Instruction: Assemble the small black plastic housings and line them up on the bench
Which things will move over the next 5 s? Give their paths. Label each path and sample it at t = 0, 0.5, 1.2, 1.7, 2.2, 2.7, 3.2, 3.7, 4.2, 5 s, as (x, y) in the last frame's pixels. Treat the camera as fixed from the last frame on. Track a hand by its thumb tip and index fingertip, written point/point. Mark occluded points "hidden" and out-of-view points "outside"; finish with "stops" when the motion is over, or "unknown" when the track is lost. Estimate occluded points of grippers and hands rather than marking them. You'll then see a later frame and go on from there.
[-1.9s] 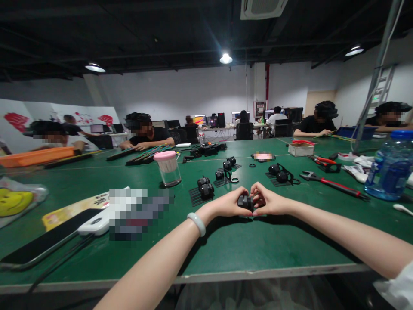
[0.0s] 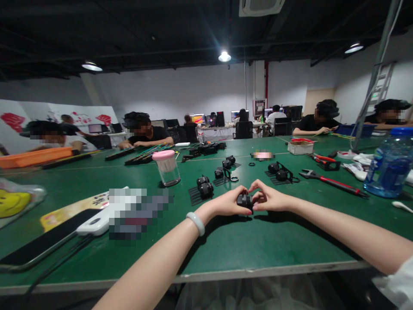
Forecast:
right hand: (256, 211)/(251, 193) (256, 212)/(252, 196) (253, 201)/(252, 201) (252, 198)/(254, 204) (254, 210)/(251, 195) (255, 212)/(253, 197) (255, 204)/(255, 200) (259, 211)/(252, 196) (258, 209)/(251, 197) (257, 207)/(251, 197)

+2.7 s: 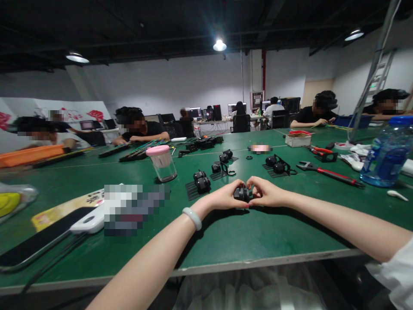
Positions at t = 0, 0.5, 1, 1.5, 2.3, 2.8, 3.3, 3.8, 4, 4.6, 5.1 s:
right hand: (252, 206)/(249, 191) (251, 198)/(251, 194) (255, 205)/(248, 190) (254, 203)/(247, 191) (253, 201)/(247, 191) (253, 198)/(247, 192) (254, 206)/(246, 193) (253, 203)/(247, 195) (254, 203)/(247, 193) (253, 198)/(247, 191) (252, 196)/(249, 194)

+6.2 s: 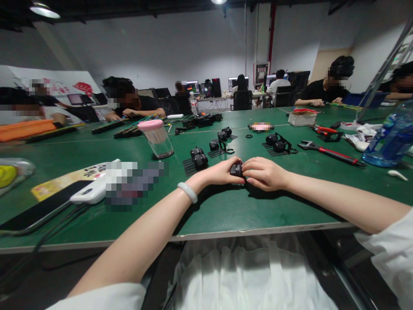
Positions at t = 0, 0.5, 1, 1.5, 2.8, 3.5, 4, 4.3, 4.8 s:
right hand: (250, 182)/(245, 180) (250, 176)/(243, 173) (250, 173)/(243, 168) (249, 172)/(243, 167) (250, 188)/(246, 186) (250, 186)/(246, 183) (249, 180)/(244, 177) (249, 179)/(242, 174) (249, 180)/(241, 171)

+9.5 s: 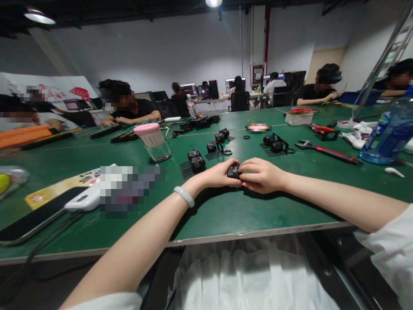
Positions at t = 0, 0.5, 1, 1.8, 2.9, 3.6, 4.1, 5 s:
right hand: (247, 186)/(242, 183) (246, 182)/(240, 177) (247, 178)/(240, 170) (247, 187)/(241, 185) (247, 180)/(239, 178) (245, 177)/(239, 174) (243, 173)/(240, 173) (247, 170)/(240, 168)

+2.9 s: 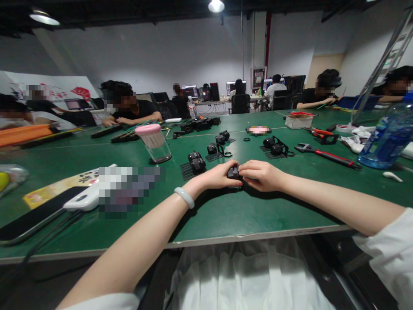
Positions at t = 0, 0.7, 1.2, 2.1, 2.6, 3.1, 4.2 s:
right hand: (247, 182)/(240, 179) (245, 179)/(239, 176) (243, 175)/(240, 175) (248, 172)/(241, 170) (248, 180)/(240, 179) (248, 180)/(239, 170) (248, 180)/(239, 177)

